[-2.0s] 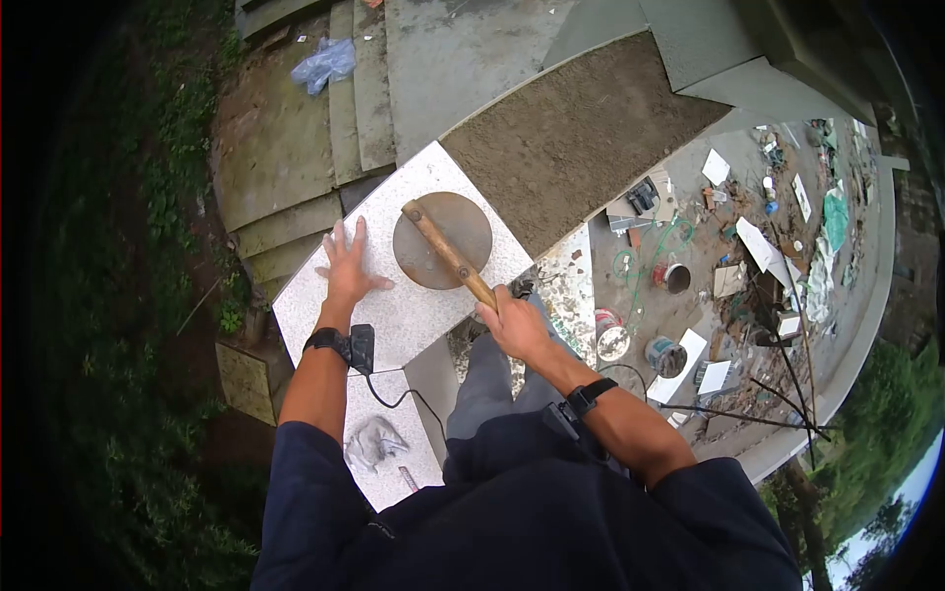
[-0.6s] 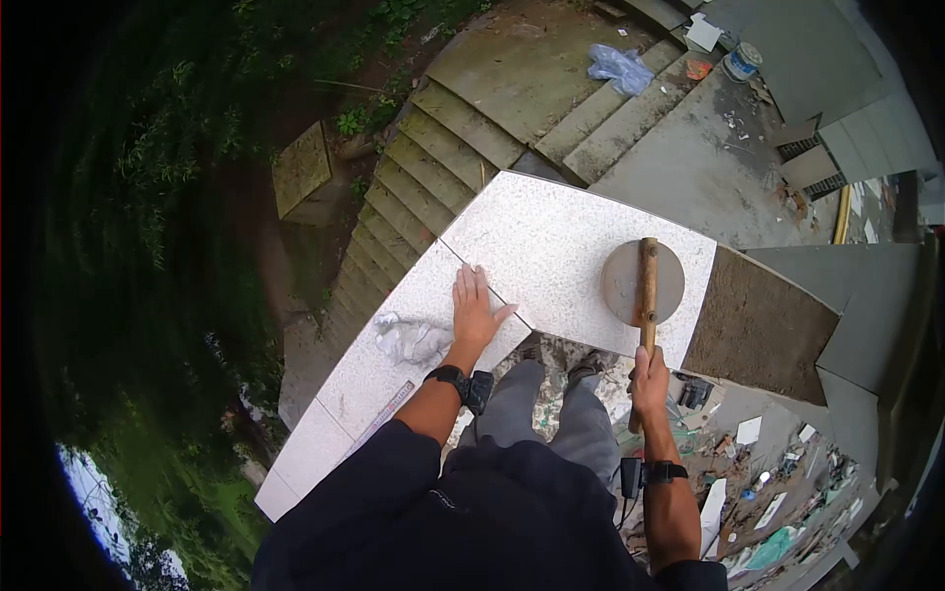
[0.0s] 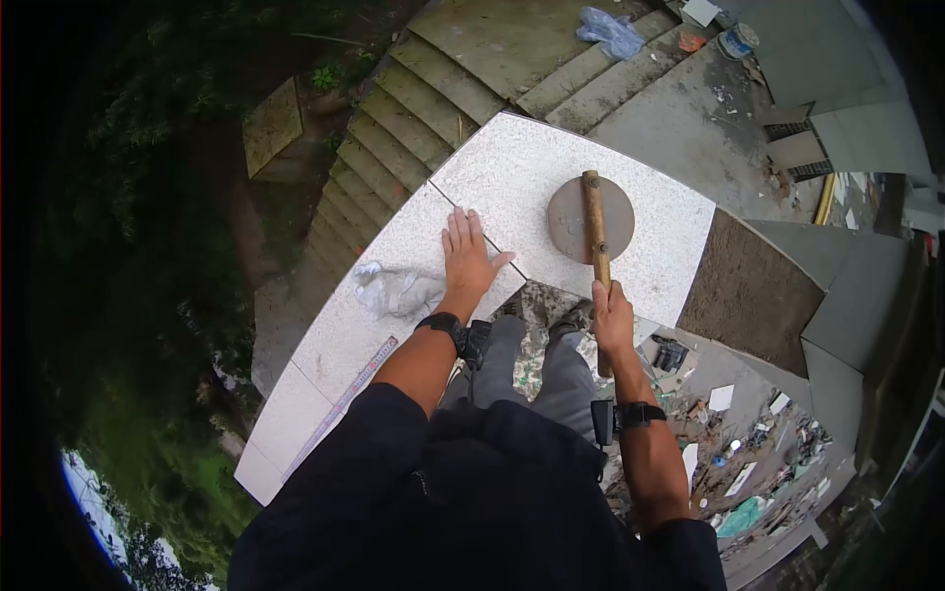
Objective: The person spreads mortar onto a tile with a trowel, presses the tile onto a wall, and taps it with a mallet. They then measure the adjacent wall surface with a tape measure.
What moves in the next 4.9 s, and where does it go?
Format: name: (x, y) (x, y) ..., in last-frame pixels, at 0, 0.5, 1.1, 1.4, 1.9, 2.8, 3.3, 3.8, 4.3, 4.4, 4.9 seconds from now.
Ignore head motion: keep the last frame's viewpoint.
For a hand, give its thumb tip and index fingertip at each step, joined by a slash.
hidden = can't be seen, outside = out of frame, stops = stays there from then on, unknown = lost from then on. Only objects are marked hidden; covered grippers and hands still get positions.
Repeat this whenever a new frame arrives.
round tile mallet with wooden handle: (595, 233) (590, 250) (596, 226) (594, 211) (586, 208) (651, 261) (653, 262) (654, 264) (639, 262) (627, 251) (572, 211)
right hand: (597, 285)/(603, 298) (592, 300)/(599, 311) (594, 277)/(599, 289) (593, 264)/(598, 278) (587, 258)/(592, 272) (640, 316)/(642, 326) (646, 314)/(647, 326) (647, 315)/(646, 328) (627, 310)/(626, 323) (617, 303)/(619, 316) (574, 261)/(582, 276)

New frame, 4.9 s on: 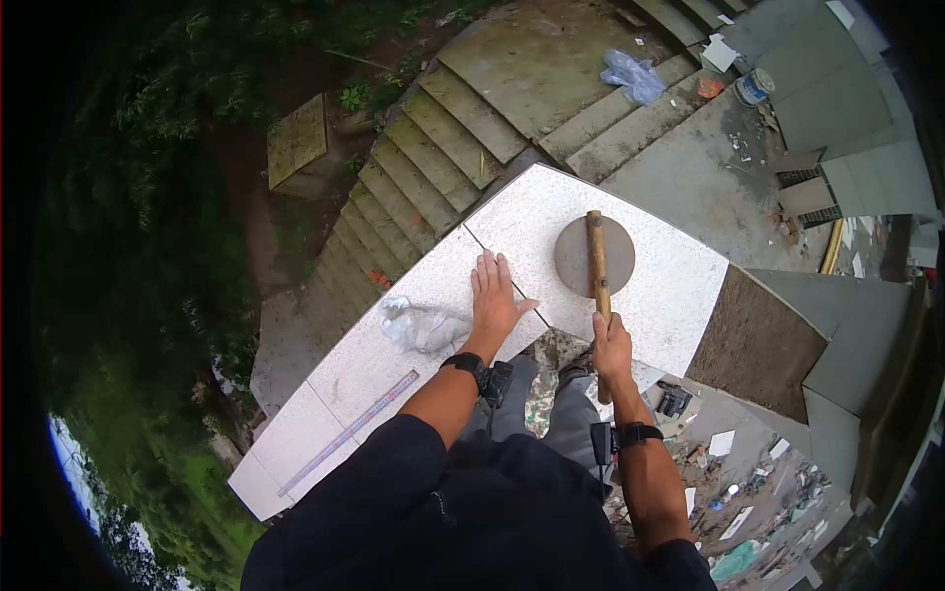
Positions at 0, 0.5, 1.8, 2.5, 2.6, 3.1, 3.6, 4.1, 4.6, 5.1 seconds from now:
round tile mallet with wooden handle: (598, 266) (673, 319) (652, 325) stops
left hand: (537, 304)/(501, 255) (586, 345)/(616, 313) (568, 400)/(569, 360) (503, 526)/(509, 509) (495, 553)/(505, 530) unknown
right hand: (597, 314)/(603, 327) (654, 364)/(648, 376) (668, 456)/(671, 439) (612, 546)/(611, 540) (617, 557)/(619, 549) unknown

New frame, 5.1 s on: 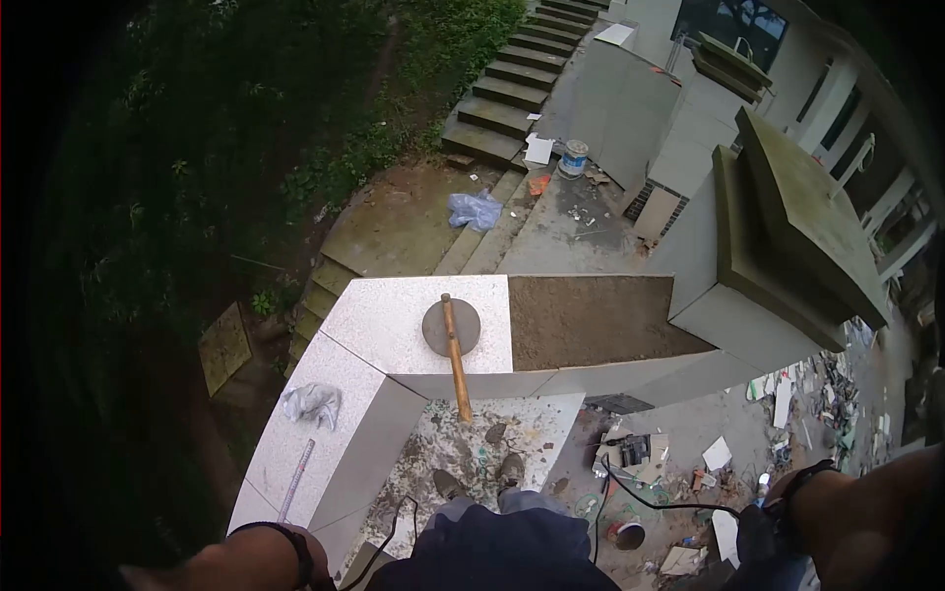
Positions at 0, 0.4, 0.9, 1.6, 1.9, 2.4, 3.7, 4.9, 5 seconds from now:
white measuring tape strip: (294, 485) (294, 485) (294, 485) (270, 524) (285, 485) (268, 464) (547, 360) (674, 379) (674, 379)
right hand: (859, 467)/(904, 376) (860, 455)/(906, 364) (819, 410)/(867, 309) (410, 491)/(397, 417) (493, 500)/(500, 469) (442, 484)/(442, 457) (587, 393)/(586, 396) (596, 362)/(591, 361) (596, 362)/(590, 361)

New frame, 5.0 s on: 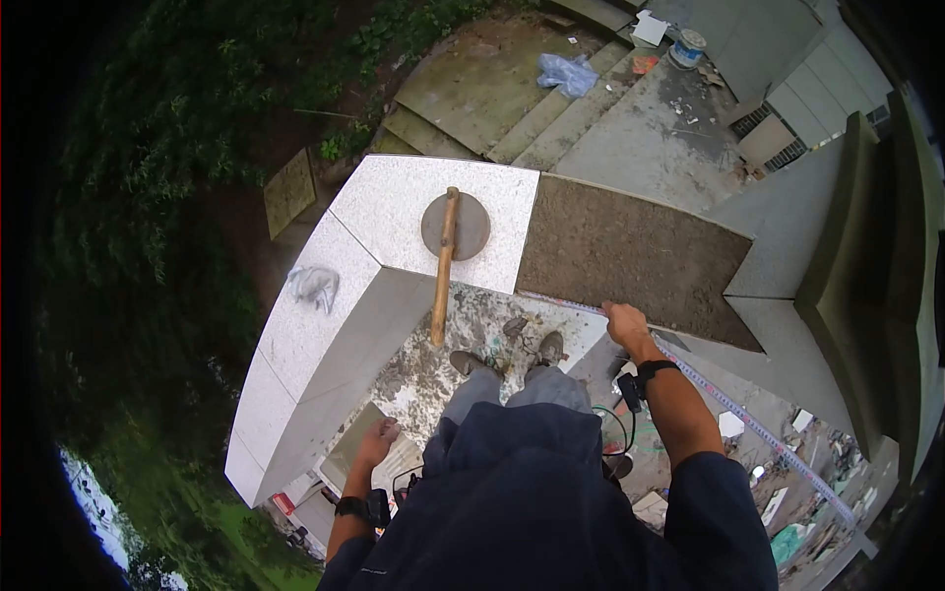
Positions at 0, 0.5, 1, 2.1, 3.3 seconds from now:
left hand: (396, 429)/(394, 425) (397, 424)/(393, 421) (403, 425)/(400, 422) (412, 424)/(408, 419) (417, 422)/(413, 417)

